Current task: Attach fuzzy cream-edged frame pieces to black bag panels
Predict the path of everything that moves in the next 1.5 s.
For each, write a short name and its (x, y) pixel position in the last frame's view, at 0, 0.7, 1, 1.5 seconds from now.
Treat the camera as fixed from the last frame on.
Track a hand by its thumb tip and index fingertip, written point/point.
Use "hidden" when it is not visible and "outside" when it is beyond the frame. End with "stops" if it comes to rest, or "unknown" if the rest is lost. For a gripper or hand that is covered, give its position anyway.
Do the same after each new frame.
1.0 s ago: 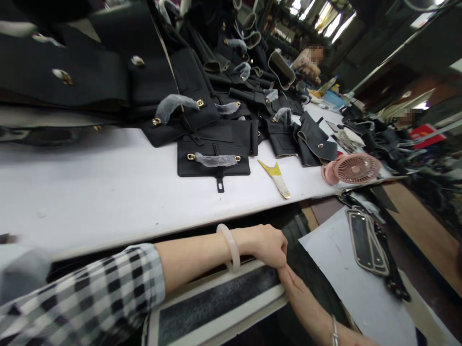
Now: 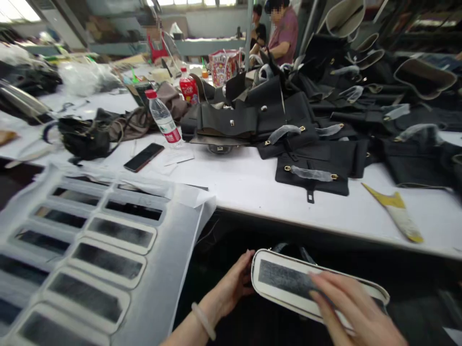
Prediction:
left hand: (249, 253)/(260, 254) (251, 261)/(260, 254) stops

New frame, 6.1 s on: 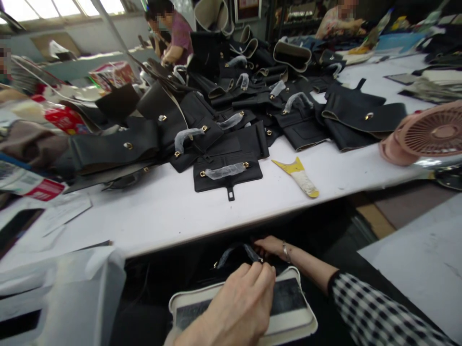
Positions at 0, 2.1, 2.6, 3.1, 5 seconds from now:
black bag with cream-edged frame piece: (244, 308) (251, 306) (242, 306) (236, 317) (234, 319)
left hand: (268, 296)/(275, 281) (213, 264)/(215, 257) (209, 268)/(212, 267) unknown
right hand: (248, 240)/(251, 250) (201, 284)/(203, 272) (177, 293)/(183, 283) (188, 294)/(188, 276) unknown

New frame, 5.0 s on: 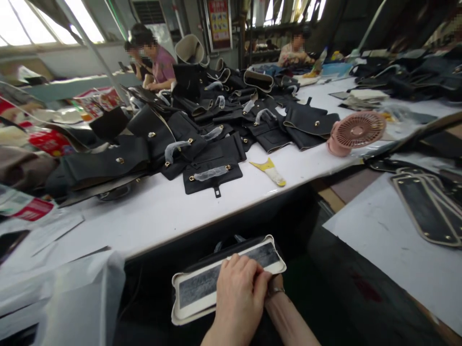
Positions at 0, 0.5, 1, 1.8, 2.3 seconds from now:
left hand: (264, 271)/(263, 282) (262, 270)/(262, 280) (262, 269)/(262, 277) (244, 281)/(245, 292) (221, 294)/(225, 302)

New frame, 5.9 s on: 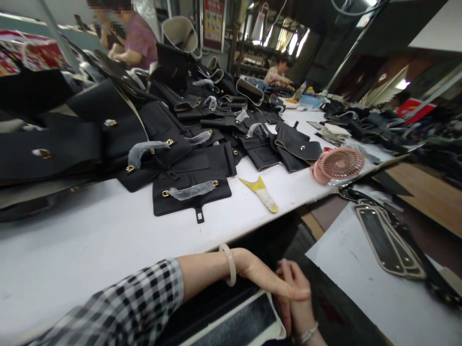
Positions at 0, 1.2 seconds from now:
black bag with cream-edged frame piece: (235, 325) outside
yellow forked scraper tool: (260, 191) outside
left hand: (305, 297)/(281, 343) (281, 343)/(289, 309)

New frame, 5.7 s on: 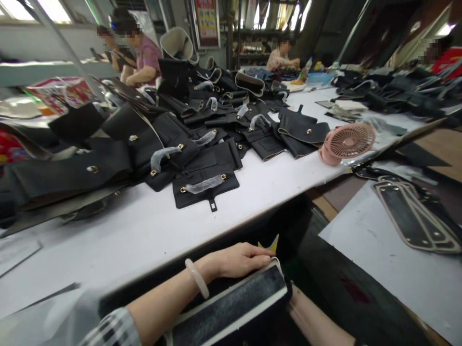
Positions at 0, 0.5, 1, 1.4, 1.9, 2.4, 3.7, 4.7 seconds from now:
black bag with cream-edged frame piece: (227, 307) (237, 303) (234, 304) (231, 311) (234, 308) (237, 310) (232, 309) (231, 308)
yellow forked scraper tool: hidden hidden (263, 245) (297, 267) (286, 255) (289, 261) hidden (282, 257)
left hand: (274, 260)/(279, 257) (271, 263)/(274, 274) (267, 264)/(261, 281) (268, 264)/(267, 251) (267, 262)/(269, 238) (268, 260)/(272, 262) (271, 263)/(274, 258) (272, 262)/(278, 259)

